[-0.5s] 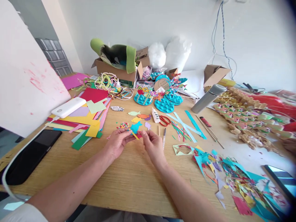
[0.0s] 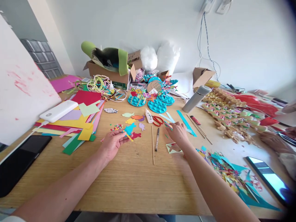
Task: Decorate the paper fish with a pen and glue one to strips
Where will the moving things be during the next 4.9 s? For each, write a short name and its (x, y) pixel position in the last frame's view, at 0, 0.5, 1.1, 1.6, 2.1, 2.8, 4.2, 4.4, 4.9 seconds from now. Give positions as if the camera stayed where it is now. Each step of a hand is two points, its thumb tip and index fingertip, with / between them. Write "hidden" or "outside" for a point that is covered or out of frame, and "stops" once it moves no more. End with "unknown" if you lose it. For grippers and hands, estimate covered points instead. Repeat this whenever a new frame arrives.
right hand: (167, 127)/(168, 125) (169, 130)/(165, 128) (162, 121)/(160, 121) (153, 114)/(154, 117) (146, 113)/(150, 116) (173, 127)/(171, 128) (168, 131)/(172, 133) (171, 129)/(170, 130) (167, 126)/(169, 130)

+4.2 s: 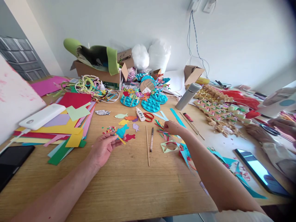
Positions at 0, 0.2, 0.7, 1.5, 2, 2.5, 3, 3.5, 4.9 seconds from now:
yellow paper strip: hidden hidden hidden (161, 114) (137, 132) (133, 136) (127, 139) (126, 139) (123, 138)
right hand: (162, 130)/(166, 132) (165, 128)/(165, 129) (162, 125)/(163, 129) (159, 114)/(163, 118) (137, 129)/(140, 129) (135, 134)/(139, 135) (130, 138)/(133, 138) (127, 139)/(129, 142) (124, 140)/(125, 143)

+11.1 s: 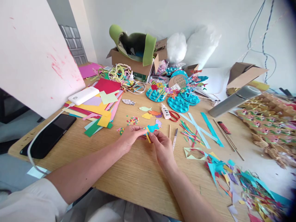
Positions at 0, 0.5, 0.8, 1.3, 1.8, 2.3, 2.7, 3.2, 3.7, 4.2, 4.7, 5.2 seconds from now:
blue paper fish: (152, 128) (154, 143) (153, 149) (153, 149) (153, 148) (151, 142) stops
yellow paper strip: (149, 133) (150, 147) (148, 152) (148, 151) (149, 151) (149, 143) (148, 144) (148, 145) (148, 146) stops
yellow paper strip: (148, 138) (145, 148) (145, 153) (145, 151) (145, 150) (147, 141) (147, 141) (146, 142) (146, 143) (146, 143) (145, 144) (144, 145)
left hand: (150, 130)/(149, 133) (152, 144)/(150, 144) (151, 148)/(150, 149) (151, 145)/(150, 148) (151, 144)/(150, 147) (152, 150)/(150, 149) (151, 150)/(150, 149) (153, 148)/(151, 147) (153, 148)/(150, 147) (154, 148)/(150, 147) (154, 147)/(151, 145) (152, 146)/(150, 146)
right hand: (149, 132)/(148, 137) (157, 130)/(155, 135) (149, 141)/(153, 147) (149, 142)/(152, 147) (149, 142)/(152, 146) (150, 138)/(153, 142) stops

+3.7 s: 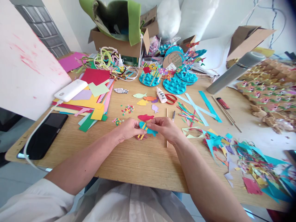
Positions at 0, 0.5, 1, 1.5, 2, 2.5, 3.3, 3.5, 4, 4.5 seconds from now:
blue paper fish: (148, 129) (147, 129) (148, 129) (147, 130) (147, 130) (143, 117) (144, 123) (143, 121) (143, 120) (142, 118)
yellow paper strip: (144, 133) (144, 133) (144, 134) (143, 134) (143, 135) (141, 122) (145, 128) (145, 127) (144, 125) (144, 124)
yellow paper strip: (142, 130) (142, 130) (142, 131) (141, 132) (140, 134) (138, 122) (142, 130) (142, 129) (142, 127) (142, 127)
left hand: (149, 134)/(147, 133) (151, 134)/(147, 133) (151, 133)/(148, 131) (148, 132)/(147, 132) (148, 132)/(147, 131) (144, 119)/(143, 119) (146, 123)/(144, 124) (145, 123)/(143, 123) (144, 120)/(143, 122) (144, 119)/(143, 120)
right hand: (145, 125)/(149, 129) (145, 126)/(148, 129) (146, 126)/(148, 129) (145, 125)/(148, 129) (144, 126)/(148, 129) (151, 119)/(151, 122) (155, 117)/(155, 120) (175, 104)/(174, 106) (190, 113)/(187, 115) (189, 115)/(187, 116)

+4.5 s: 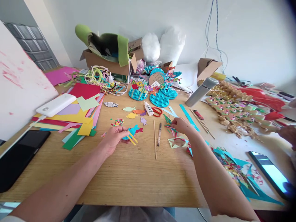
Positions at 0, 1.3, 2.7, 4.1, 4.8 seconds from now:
blue paper fish: (131, 132) (122, 122) stops
yellow paper strip: (134, 138) (130, 123) (126, 123) stops
yellow paper strip: (131, 140) (127, 121) (123, 121) stops
red-handled scissors: (156, 111) (157, 112) (133, 139) stops
left hand: (133, 133)/(132, 134) (125, 125)/(123, 124) stops
right hand: (173, 126)/(172, 127) (162, 113)/(160, 112) (131, 138)/(136, 141) stops

